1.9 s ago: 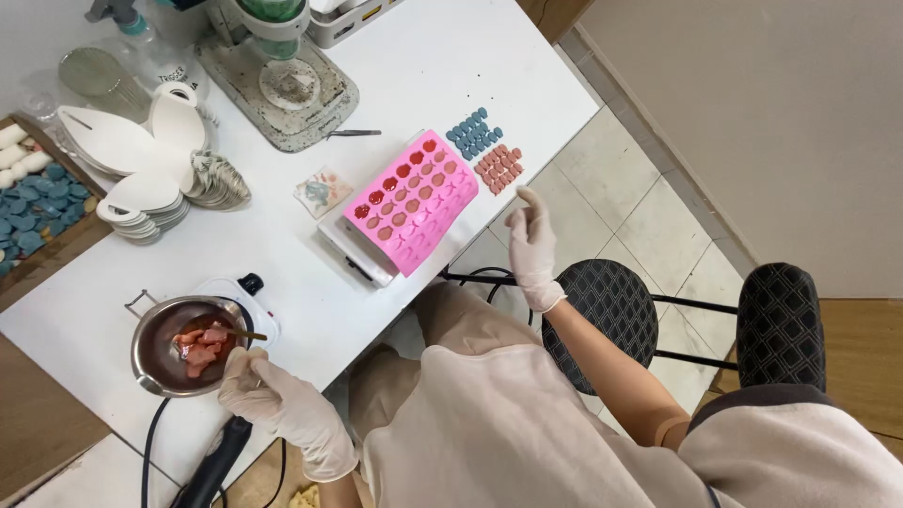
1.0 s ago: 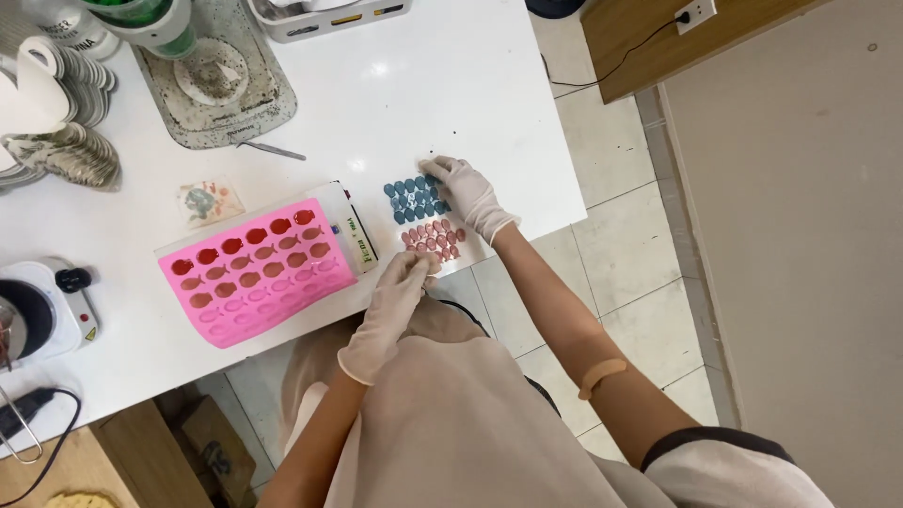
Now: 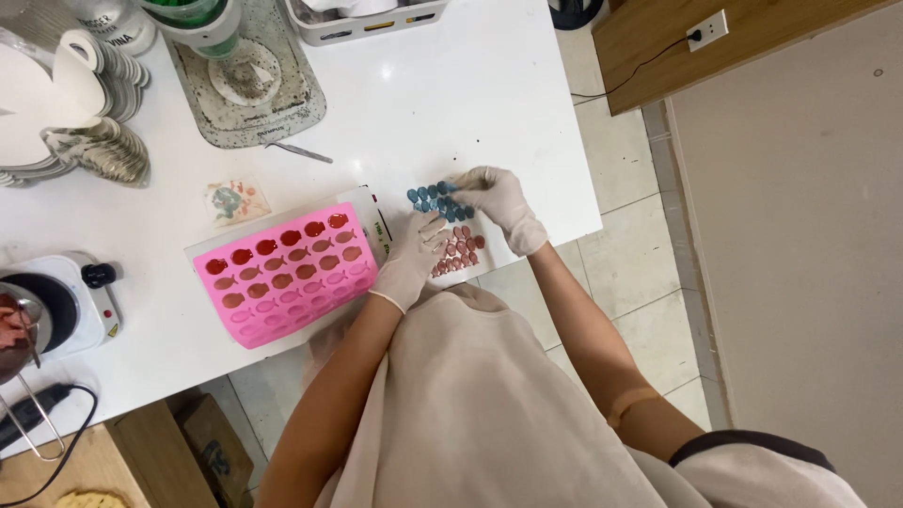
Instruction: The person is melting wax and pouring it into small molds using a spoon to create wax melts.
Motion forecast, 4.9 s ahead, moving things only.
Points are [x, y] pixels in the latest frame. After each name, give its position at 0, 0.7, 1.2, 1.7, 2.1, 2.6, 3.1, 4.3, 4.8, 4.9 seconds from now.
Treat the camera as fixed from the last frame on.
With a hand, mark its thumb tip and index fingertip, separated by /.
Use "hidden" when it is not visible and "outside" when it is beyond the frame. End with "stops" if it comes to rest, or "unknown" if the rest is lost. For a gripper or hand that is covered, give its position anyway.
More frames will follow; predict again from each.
blue fish-shaped wax melts: [440, 200] [418, 232] [416, 232] [416, 233] [414, 231] [415, 238] [413, 237] [418, 239] [425, 242] [426, 240]
left hand: [422, 215]/[438, 210] [416, 215]/[434, 213] [416, 217]/[430, 215] [415, 213]/[427, 210] [406, 213]/[419, 211] [412, 219]/[417, 221] [410, 219]/[413, 219] [409, 217]/[421, 218] stops
right hand: [455, 196]/[457, 187] [427, 188]/[420, 166] [423, 179]/[423, 169] [431, 193]/[430, 173] [423, 201]/[413, 187] [395, 190]/[400, 169] [402, 173]/[399, 166] [437, 204]/[431, 198] [456, 194]/[463, 176] [451, 198]/[461, 176]

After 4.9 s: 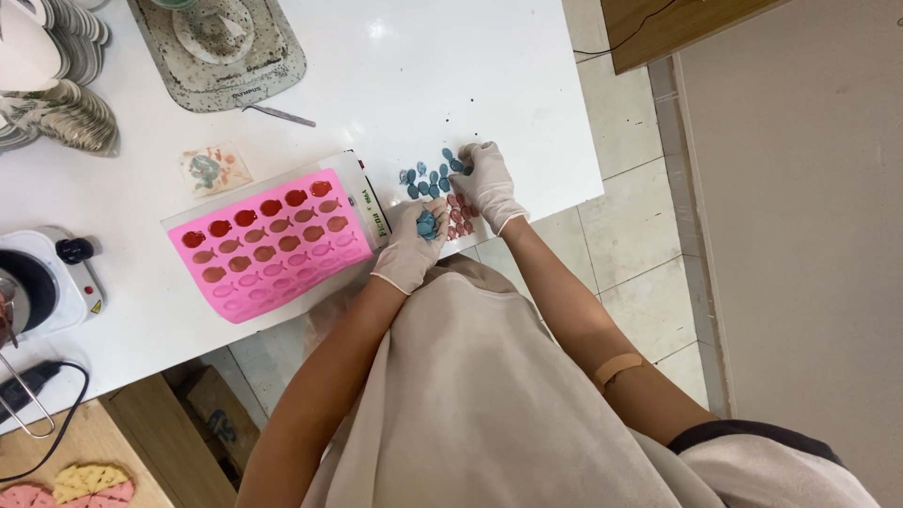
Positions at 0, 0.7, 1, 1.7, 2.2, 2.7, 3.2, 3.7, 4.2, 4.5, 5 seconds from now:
right hand: [452, 179]/[463, 155] [449, 185]/[449, 176] [459, 178]/[469, 168] [440, 191]/[452, 169] [432, 186]/[449, 160] [444, 179]/[449, 161] [440, 192]/[435, 187] [421, 184]/[426, 158] [423, 191]/[426, 171] [421, 187]/[423, 169] [437, 210]/[431, 204]

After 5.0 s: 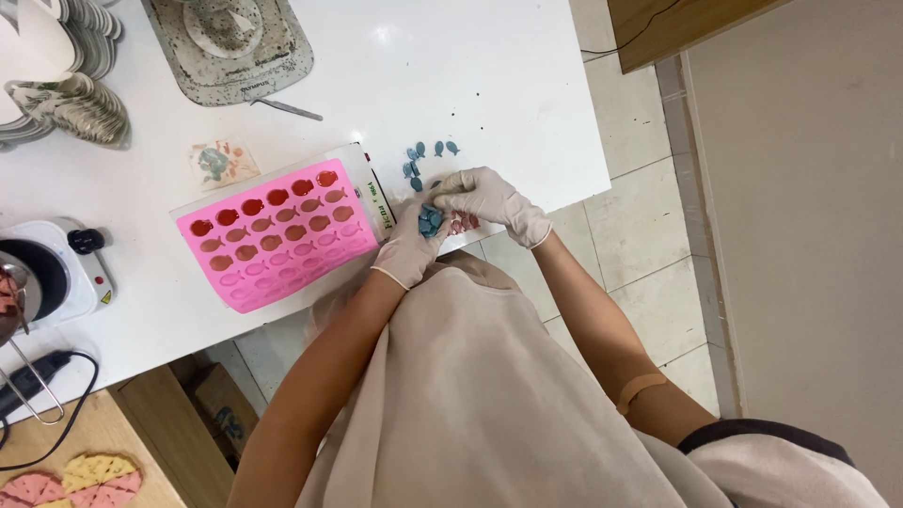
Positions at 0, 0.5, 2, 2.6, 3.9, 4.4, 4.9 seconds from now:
left hand: [425, 197]/[432, 198] [434, 200]/[435, 199] [433, 201]/[442, 206] [431, 199]/[440, 202] [437, 203]/[455, 209] stops
right hand: [441, 203]/[436, 197] [439, 164]/[441, 154] [424, 184]/[435, 172] [414, 174]/[412, 150] [440, 188]/[452, 159] [446, 200]/[451, 184] [442, 157]/[446, 137]

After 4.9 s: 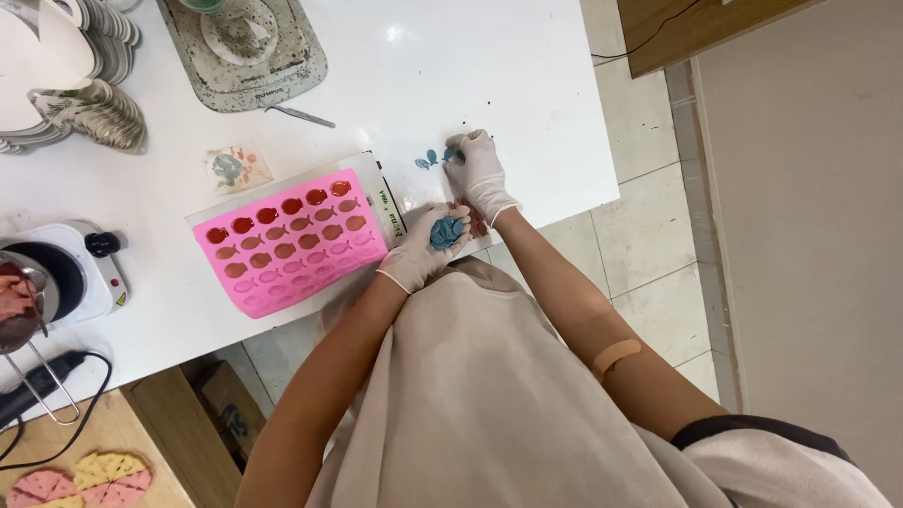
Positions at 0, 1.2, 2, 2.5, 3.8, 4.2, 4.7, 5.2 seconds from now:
blue fish-shaped wax melts: [447, 231] [447, 237] [451, 233] [434, 252] outside outside outside outside
left hand: [445, 206]/[458, 210] [447, 211]/[456, 216] [445, 208]/[465, 206] [422, 222]/[438, 218] outside outside outside outside
right hand: [446, 165]/[451, 145] [424, 172]/[421, 157] [474, 205]/[468, 197] [486, 191]/[473, 191] [387, 183]/[392, 182] [366, 171]/[378, 173] [376, 172]/[383, 173] [372, 178]/[380, 181]

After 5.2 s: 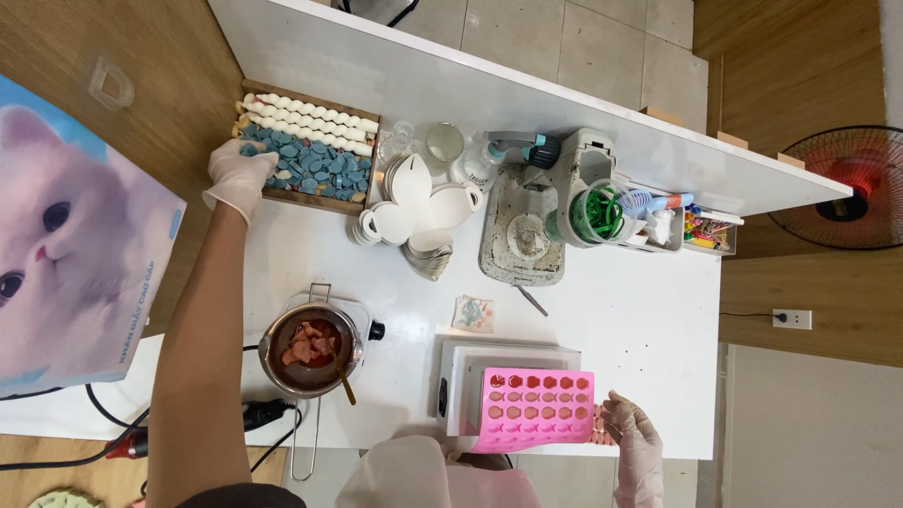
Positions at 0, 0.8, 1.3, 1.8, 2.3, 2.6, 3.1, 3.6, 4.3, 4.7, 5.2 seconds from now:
left hand: [276, 157]/[267, 148] [257, 165]/[248, 152] [275, 167]/[262, 145] [289, 174]/[288, 154] [337, 175]/[298, 138] [352, 184]/[320, 142] [365, 189]/[349, 148] [357, 180]/[352, 144] [330, 171]/[292, 131] [362, 185]/[329, 138] [373, 184]/[341, 133]

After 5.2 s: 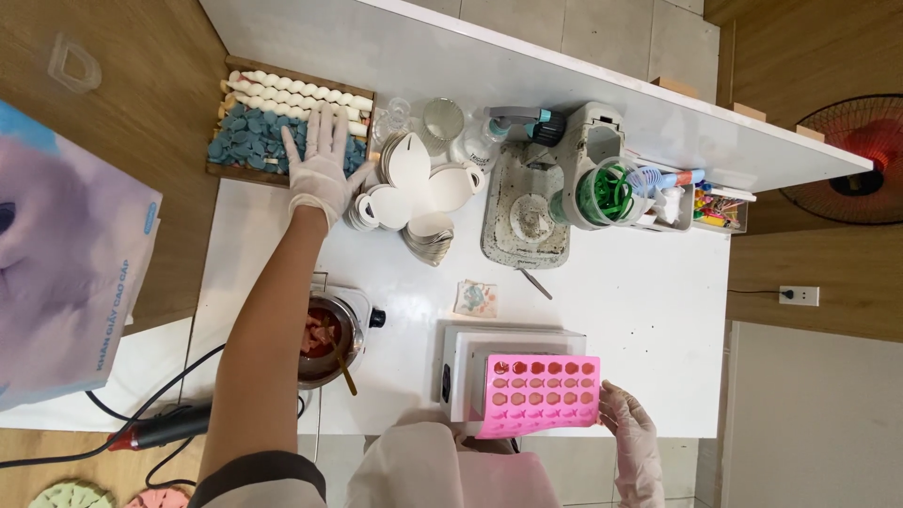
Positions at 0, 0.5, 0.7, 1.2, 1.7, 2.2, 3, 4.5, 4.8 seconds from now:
left hand: [376, 163]/[340, 108] [369, 163]/[341, 110] [367, 164]/[343, 116] [343, 160]/[281, 122] [319, 151]/[262, 113] [298, 144]/[239, 113] [324, 173]/[270, 129] [515, 441]/[453, 421] [502, 439]/[445, 422]
right hand: [616, 392]/[604, 386] [613, 394]/[600, 388] [612, 395]/[600, 389] [617, 398]/[602, 391] [620, 402]/[607, 396] [626, 410]/[613, 402] [632, 395]/[617, 385] [643, 352]/[626, 344] [644, 343]/[627, 339]

